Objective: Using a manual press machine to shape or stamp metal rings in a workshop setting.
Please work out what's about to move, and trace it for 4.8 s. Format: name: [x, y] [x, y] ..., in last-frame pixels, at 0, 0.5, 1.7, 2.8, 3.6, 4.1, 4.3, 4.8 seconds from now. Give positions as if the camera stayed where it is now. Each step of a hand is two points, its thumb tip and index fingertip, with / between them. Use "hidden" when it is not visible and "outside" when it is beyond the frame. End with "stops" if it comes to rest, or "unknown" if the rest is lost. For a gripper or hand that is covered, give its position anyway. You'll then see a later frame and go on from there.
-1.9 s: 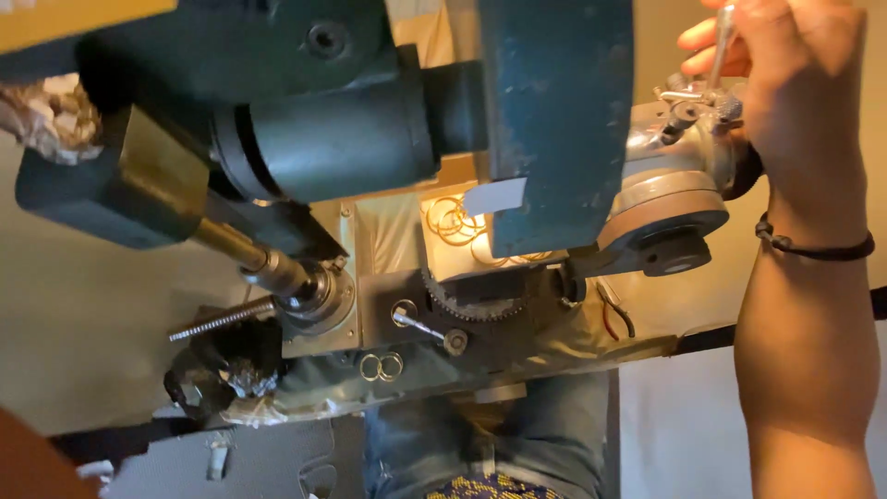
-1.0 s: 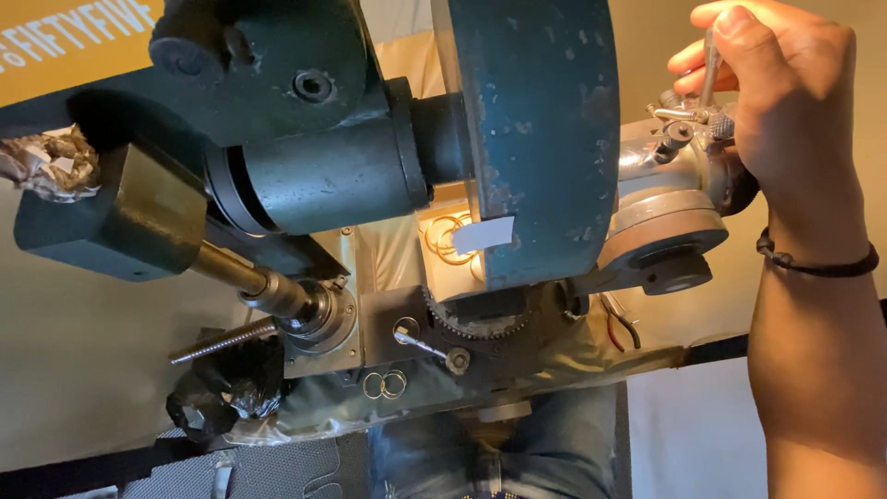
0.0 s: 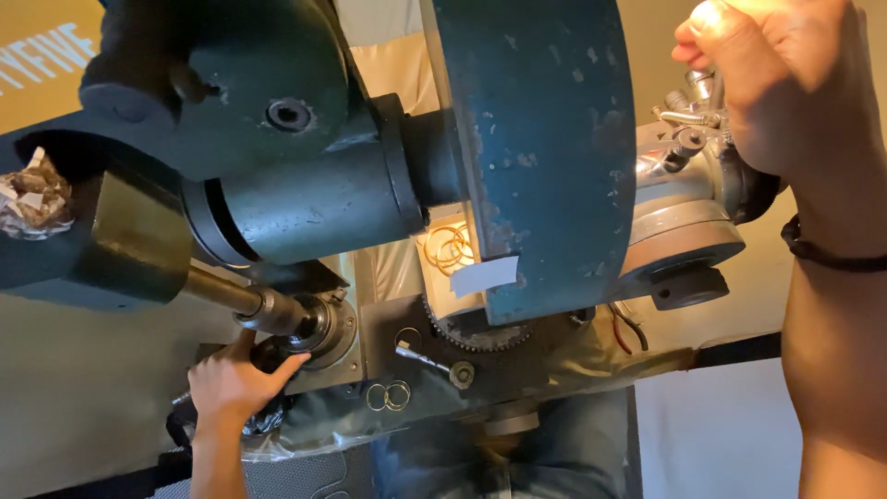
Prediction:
threaded steel indexing handle: [224, 373] [229, 381] [240, 396] [235, 388] [230, 381] [242, 394] [244, 393] [232, 388]
left hand: [304, 354]/[259, 326] [306, 356]/[262, 331] [315, 354]/[266, 369] [311, 355]/[266, 362] [306, 357]/[262, 327] [315, 353]/[270, 383] [314, 352]/[251, 328] [309, 356]/[264, 356]
right hand: [709, 20]/[679, 60] [714, 21]/[682, 51] [708, 18]/[683, 48] [712, 24]/[687, 50] [745, 6]/[712, 53] [719, 18]/[691, 43] stops

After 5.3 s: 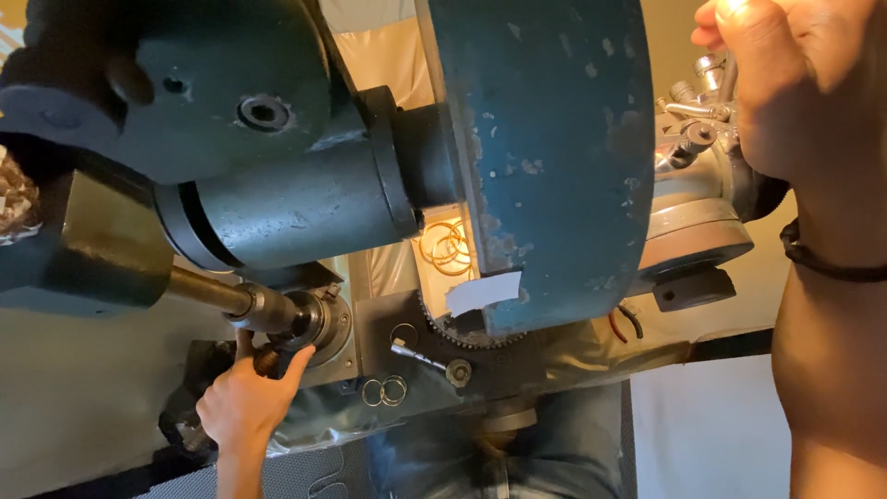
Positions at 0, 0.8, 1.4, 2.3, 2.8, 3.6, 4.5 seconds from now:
left hand: [309, 350]/[265, 383] [304, 353]/[256, 331] [306, 353]/[259, 369] [304, 354]/[256, 371] [307, 352]/[262, 388] [307, 350]/[264, 384] [302, 354]/[257, 335]

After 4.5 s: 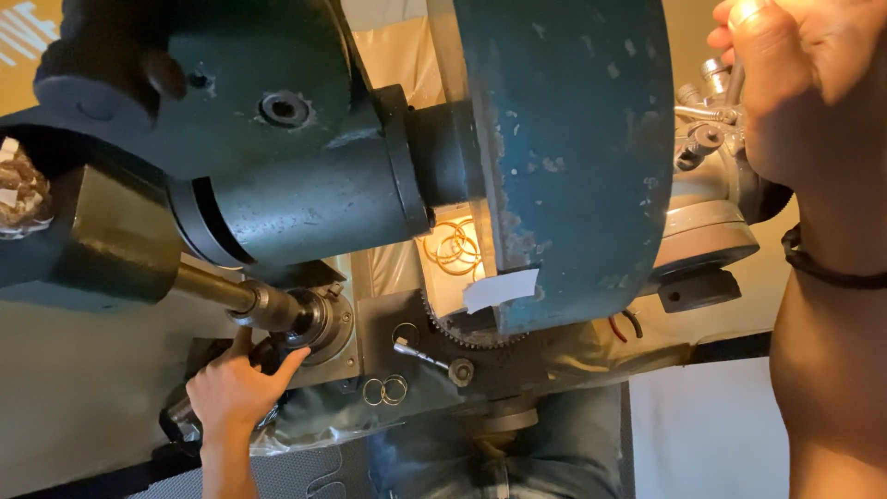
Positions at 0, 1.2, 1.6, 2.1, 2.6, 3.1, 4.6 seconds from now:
threaded steel indexing handle: [222, 383] [231, 395] [224, 385] [232, 395] [223, 381] [235, 396] [229, 391]
left hand: [303, 353]/[258, 333] [308, 350]/[266, 385] [305, 349]/[261, 357] [308, 349]/[265, 387] [302, 353]/[258, 330] [310, 349]/[256, 351] [306, 352]/[258, 370]
right hand: [747, 11]/[717, 34] [749, 14]/[717, 33] [761, 5]/[722, 40] [738, 4]/[712, 22] [762, 2]/[730, 51] [745, 1]/[709, 37] [746, 10]/[712, 41]

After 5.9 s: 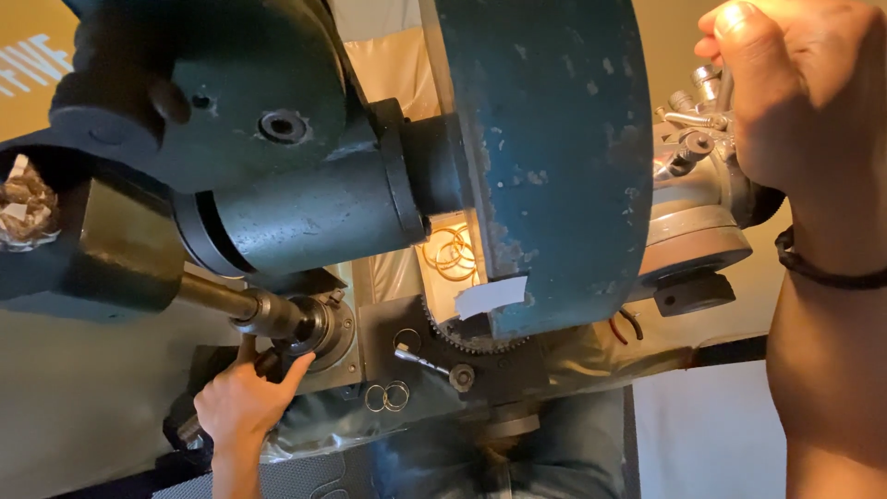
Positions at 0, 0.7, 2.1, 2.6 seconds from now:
left hand: [309, 358]/[260, 339] [304, 361]/[257, 334] [306, 359]/[260, 339] [311, 358]/[267, 398]
right hand: [737, 20]/[701, 45] [749, 15]/[731, 62] [739, 28]/[702, 35] [729, 30]/[690, 42]

